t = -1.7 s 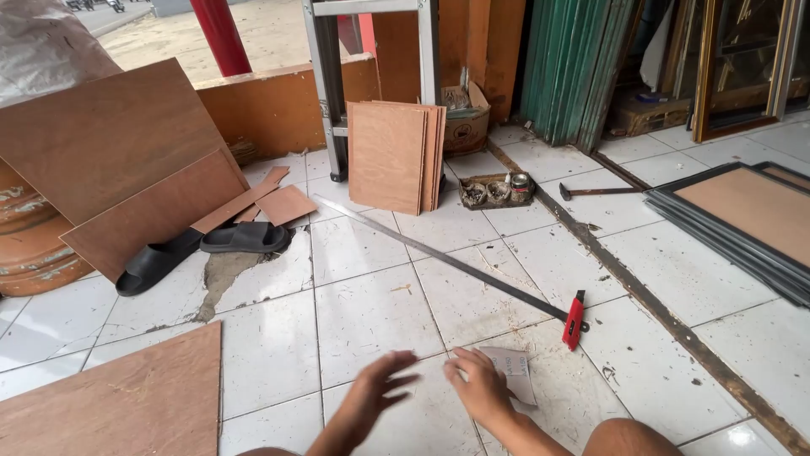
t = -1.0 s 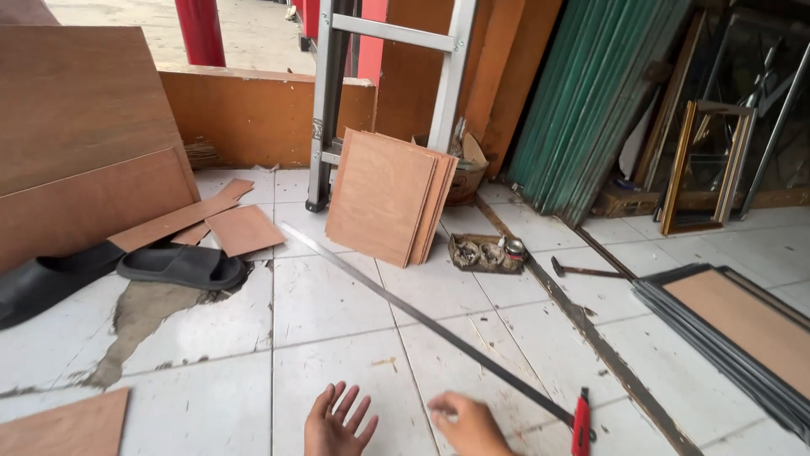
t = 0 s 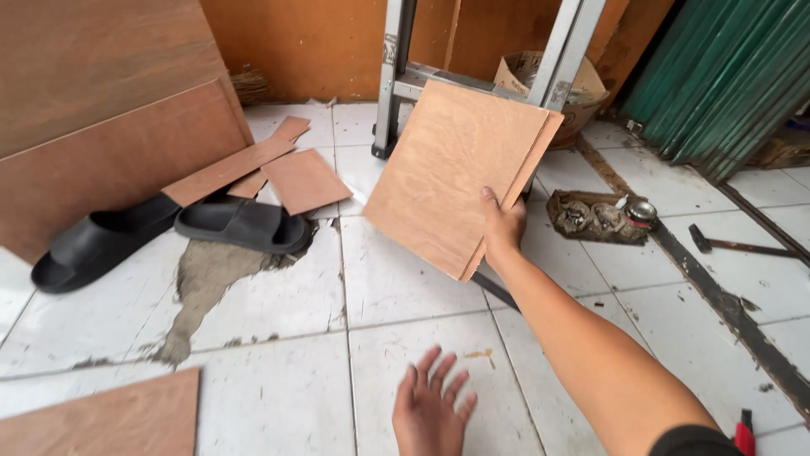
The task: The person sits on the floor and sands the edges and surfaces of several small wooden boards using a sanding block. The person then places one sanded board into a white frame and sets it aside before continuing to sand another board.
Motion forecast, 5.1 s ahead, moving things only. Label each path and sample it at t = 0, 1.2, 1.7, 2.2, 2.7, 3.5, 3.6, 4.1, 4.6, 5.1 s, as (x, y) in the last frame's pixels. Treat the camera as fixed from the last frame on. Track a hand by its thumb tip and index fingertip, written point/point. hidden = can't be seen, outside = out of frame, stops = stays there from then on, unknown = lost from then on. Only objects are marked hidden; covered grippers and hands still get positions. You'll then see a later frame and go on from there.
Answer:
stack of small plywood boards: (466, 181) outside outside stops
small plywood board: (449, 177) outside outside outside outside outside outside outside outside outside
piece of sandpaper: outside outside outside outside outside outside outside outside (604, 454) (636, 404)
left hand: (410, 369)/(440, 348) (336, 408)/(343, 395) outside outside outside outside outside outside outside outside
right hand: (488, 194)/(497, 195) outside outside (410, 437)/(417, 436) outside outside outside outside outside outside

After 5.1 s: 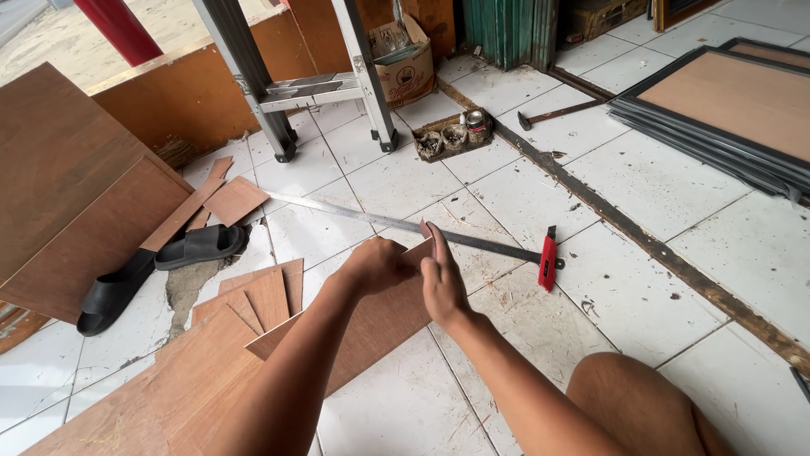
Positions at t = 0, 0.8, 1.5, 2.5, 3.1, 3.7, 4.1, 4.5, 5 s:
small plywood board: (367, 323) (367, 322) (371, 323) (379, 321) (376, 325) (398, 306) (387, 316) (388, 310) (375, 296)
piece of sandpaper: (428, 233) (432, 248) (428, 239) (449, 286) (428, 230) (522, 214) (463, 210) (442, 211) (425, 220)
left hand: (410, 271)/(406, 269) (414, 267)/(406, 264) (414, 269)/(406, 267) (414, 272)/(408, 273) (413, 275)/(408, 274) (381, 268)/(365, 284) (316, 303)/(315, 281) (424, 262)/(417, 243) (416, 247)/(404, 230)
right hand: (421, 256)/(422, 217) (424, 287)/(436, 246) (425, 276)/(434, 235) (448, 303)/(445, 279) (433, 261)/(428, 218) (519, 246)/(526, 216) (461, 255)/(456, 218) (446, 260)/(442, 219) (432, 256)/(435, 210)

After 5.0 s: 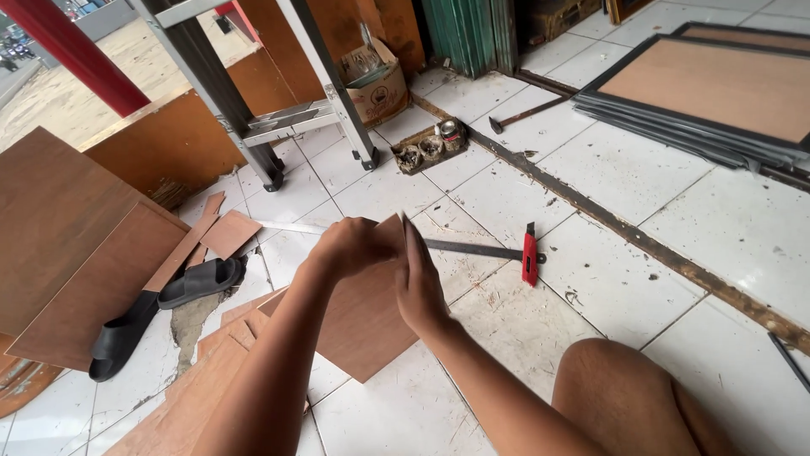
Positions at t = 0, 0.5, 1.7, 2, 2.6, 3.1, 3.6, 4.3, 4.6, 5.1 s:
small plywood board: (358, 307) (367, 298) (374, 330) (368, 348) (366, 342) (369, 345) (369, 354) (347, 319) (355, 353) (388, 363)
piece of sandpaper: (406, 228) (425, 258) (417, 272) (391, 252) (407, 276) (411, 285) (442, 310) (447, 253) (433, 277) (462, 290)
left hand: (390, 255)/(379, 241) (391, 253)/(378, 240) (360, 262)/(368, 259) (366, 276)/(371, 261) (348, 278)/(359, 264) (348, 279)/(353, 269) (346, 292)/(359, 282) (302, 329)/(302, 307) (306, 344)/(298, 316) (407, 339)/(386, 282)
right hand: (405, 262)/(402, 218) (418, 285)/(423, 248) (414, 308)/(421, 271) (376, 284)/(377, 237) (405, 303)/(400, 264) (417, 308)/(406, 272) (437, 316)/(427, 303) (421, 290)/(407, 263) (436, 299)/(421, 269) (462, 296)/(460, 285)

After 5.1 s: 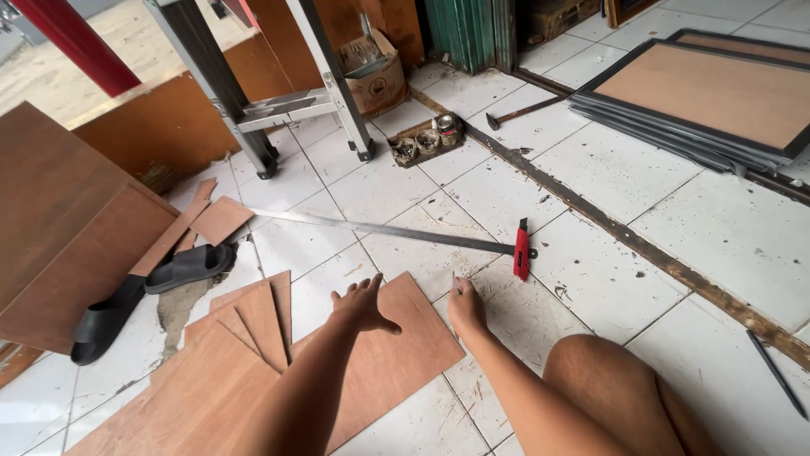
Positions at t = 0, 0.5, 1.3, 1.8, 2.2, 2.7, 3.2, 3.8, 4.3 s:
small plywood board: (380, 355) (383, 335) (372, 306) (374, 340) (374, 340) (378, 337) (373, 306) (371, 308) (363, 299)
piece of sandpaper: (456, 285) (448, 271) (433, 267) (408, 227) (411, 238) (430, 267) (447, 289) (437, 255) (446, 276)
left hand: (400, 332)/(381, 275) (397, 303)/(388, 272) (401, 279)/(391, 266) (399, 276)/(392, 271) (397, 277)/(392, 276) (397, 281)/(394, 276) (402, 282)/(399, 274) (406, 280)/(398, 273) (397, 276)/(390, 272)
right hand: (456, 291)/(453, 280) (449, 281)/(448, 266) (432, 280)/(431, 250) (407, 263)/(405, 222) (409, 275)/(411, 235) (421, 278)/(423, 252) (441, 296)/(439, 279) (428, 281)/(431, 239) (441, 291)/(441, 265)

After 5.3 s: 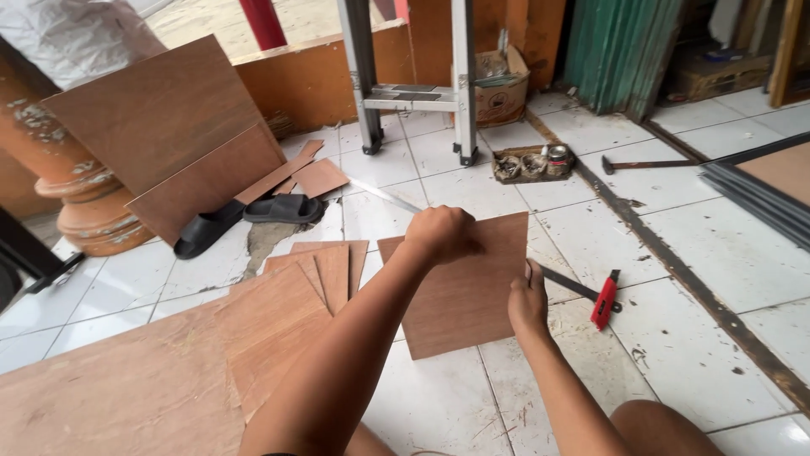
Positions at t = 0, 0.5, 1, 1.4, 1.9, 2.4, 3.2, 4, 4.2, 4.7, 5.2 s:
small plywood board: (458, 286) (461, 289) (455, 284) (457, 284) (457, 288) (456, 289) (449, 308) (460, 299) (459, 302) (464, 295) (461, 295)
piece of sandpaper: (529, 270) (522, 298) (520, 277) (519, 290) (527, 230) (521, 268) (509, 306) (526, 288) (529, 237) (529, 301) (526, 317)
left hand: (477, 252)/(467, 234) (471, 252)/(465, 240) (472, 250)/(460, 236) (469, 247)/(462, 239) (473, 250)/(464, 240) (472, 251)/(463, 242) (435, 260)/(432, 256) (473, 258)/(466, 253) (479, 262)/(470, 251) stops
right hand: (518, 284)/(529, 260) (513, 313)/(519, 287) (507, 288)/(513, 270) (507, 297)/(510, 272) (511, 255)/(523, 214) (496, 292)/(521, 256) (495, 331)/(505, 307) (505, 295)/(528, 276) (505, 273)/(533, 226) (519, 312)/(520, 289) (522, 321)/(522, 306)

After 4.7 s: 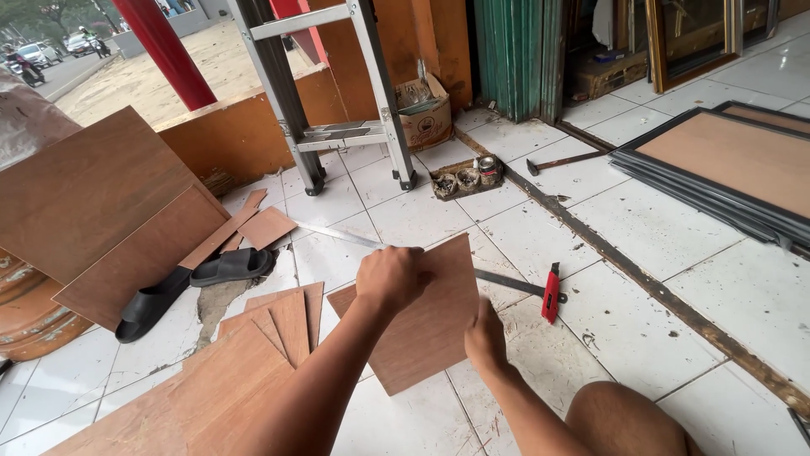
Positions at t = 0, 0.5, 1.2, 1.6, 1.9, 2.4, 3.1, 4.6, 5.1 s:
small plywood board: (415, 314) (413, 314) (400, 327) (414, 324) (400, 341) (395, 322) (383, 321) (374, 316) (373, 318)
piece of sandpaper: (482, 307) (487, 322) (466, 269) (502, 259) (439, 311) (415, 278) (410, 268) (374, 287) (365, 343)
left hand: (423, 276)/(419, 268) (419, 276)/(414, 264) (341, 299)/(314, 277) (360, 334)/(355, 330) (348, 339)/(346, 311) (347, 314)/(357, 306) (338, 310)/(344, 304) (325, 307)/(328, 302) (319, 312)/(318, 307)
right hand: (475, 319)/(472, 297) (483, 327)/(481, 313) (464, 290)/(467, 266) (501, 279)/(507, 253) (433, 324)/(432, 300) (396, 279)/(406, 273) (415, 278)/(402, 266) (381, 301)/(364, 287) (377, 361)/(353, 348)

